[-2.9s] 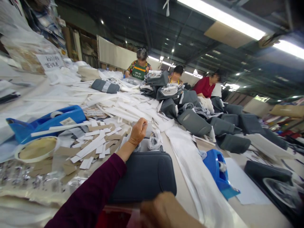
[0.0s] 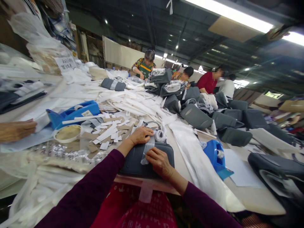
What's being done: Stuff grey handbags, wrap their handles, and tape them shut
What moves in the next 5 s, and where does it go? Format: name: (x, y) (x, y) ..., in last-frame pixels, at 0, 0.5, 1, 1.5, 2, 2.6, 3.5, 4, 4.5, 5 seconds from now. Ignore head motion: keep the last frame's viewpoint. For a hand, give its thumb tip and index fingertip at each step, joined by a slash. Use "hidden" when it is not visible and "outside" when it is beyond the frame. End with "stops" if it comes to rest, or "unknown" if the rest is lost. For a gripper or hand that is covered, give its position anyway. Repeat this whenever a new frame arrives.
translucent wrapping strip: (149, 148) (151, 147) (151, 149) (150, 148) (151, 149) (150, 149) (151, 150) (150, 150) (149, 151) (149, 163)
piece of clear tape: hidden hidden hidden hidden hidden hidden hidden (234, 163) (235, 192) (148, 148)
left hand: (149, 137)/(155, 136) (142, 160)/(152, 155) (143, 166)/(153, 161) (144, 167)/(154, 162) (141, 166)/(149, 163) (140, 167)/(150, 164) (138, 162)/(151, 164) unknown
right hand: (149, 158)/(146, 159) (149, 172)/(146, 162) (152, 192)/(146, 191) (146, 197)/(138, 198) (150, 160)/(148, 162) (153, 158)/(153, 160) (236, 159)/(232, 160) (235, 163)/(236, 161) (240, 184)/(239, 187) (149, 156)/(152, 159)

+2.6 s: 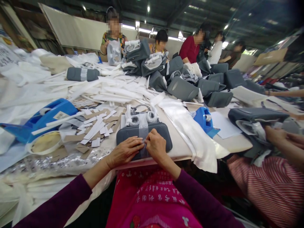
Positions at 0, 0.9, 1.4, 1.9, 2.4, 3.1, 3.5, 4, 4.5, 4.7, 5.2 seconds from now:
grey handbag: (144, 137) (144, 137) (144, 137) (144, 137) (144, 137) (144, 137) (144, 138) (143, 138) (141, 138) (141, 137) (149, 128)
translucent wrapping strip: (143, 132) (144, 133) (144, 134) (143, 135) (145, 145) (144, 146) (144, 140) (141, 136) stops
piece of clear tape: hidden hidden (219, 122) (221, 145) (140, 132) (140, 142) hidden hidden hidden hidden hidden
right hand: (148, 140)/(148, 142) (220, 119)/(217, 120) (220, 121)/(221, 120) (224, 137)/(223, 140) (144, 139)/(147, 141) (139, 139)/(140, 143) (145, 121)/(142, 116) (159, 118)/(160, 118) (158, 115)/(154, 119) (158, 115)/(153, 119) (166, 131)/(164, 127)

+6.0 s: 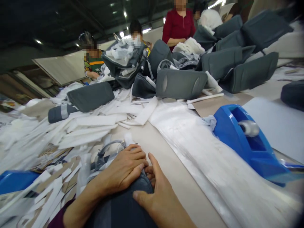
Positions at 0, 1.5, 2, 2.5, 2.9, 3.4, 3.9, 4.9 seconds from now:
grey handbag: (116, 199) outside (134, 227) outside outside outside outside outside
white foam insert: hidden (156, 126) (203, 227) (165, 213) (176, 227) (159, 200) (148, 183) hidden
left hand: (144, 165)/(146, 172) (143, 172)/(142, 182) (144, 171)/(144, 183) (142, 172)/(143, 183) (146, 178)/(147, 184) (142, 181)/(148, 187) (147, 180)/(149, 183) (186, 187)/(176, 191)
right hand: (136, 194)/(150, 155) (147, 97)/(147, 98) (168, 178)/(156, 150) (141, 170)/(139, 154) (192, 215)/(168, 206) (162, 216)/(165, 218) (155, 205)/(157, 217) (180, 226)/(159, 188)

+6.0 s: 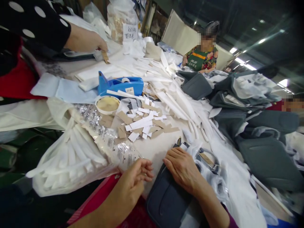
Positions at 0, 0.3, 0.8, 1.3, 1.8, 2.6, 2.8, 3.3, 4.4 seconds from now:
grey handbag: (180, 198) (175, 188) (179, 175) (188, 169) (196, 168) (178, 192) (180, 197) (185, 203) (184, 206)
white foam insert: hidden hidden hidden hidden (187, 105) (142, 183) (146, 185) (152, 190) (165, 163)
left hand: (145, 182)/(152, 167) (157, 194)/(159, 172) (166, 188)/(168, 170) unknown
right hand: (164, 160)/(167, 167) (168, 157)/(168, 167) (163, 158)/(166, 168) (165, 156)/(167, 163) (167, 157)/(170, 164) (173, 161)/(176, 174) (175, 162)/(177, 175) (178, 162)/(178, 174) (171, 157)/(175, 170)

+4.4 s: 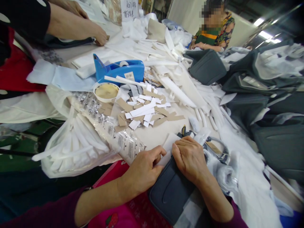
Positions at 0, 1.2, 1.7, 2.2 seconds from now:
grey handbag: (185, 193) (190, 195) stops
white foam insert: (166, 151) (170, 144) (171, 149) hidden
left hand: (162, 167)/(167, 163) (171, 147)/(174, 137) (181, 153)/(182, 143) unknown
right hand: (173, 144)/(177, 158) (176, 142)/(176, 152) (179, 141)/(177, 151) (178, 138)/(176, 145)

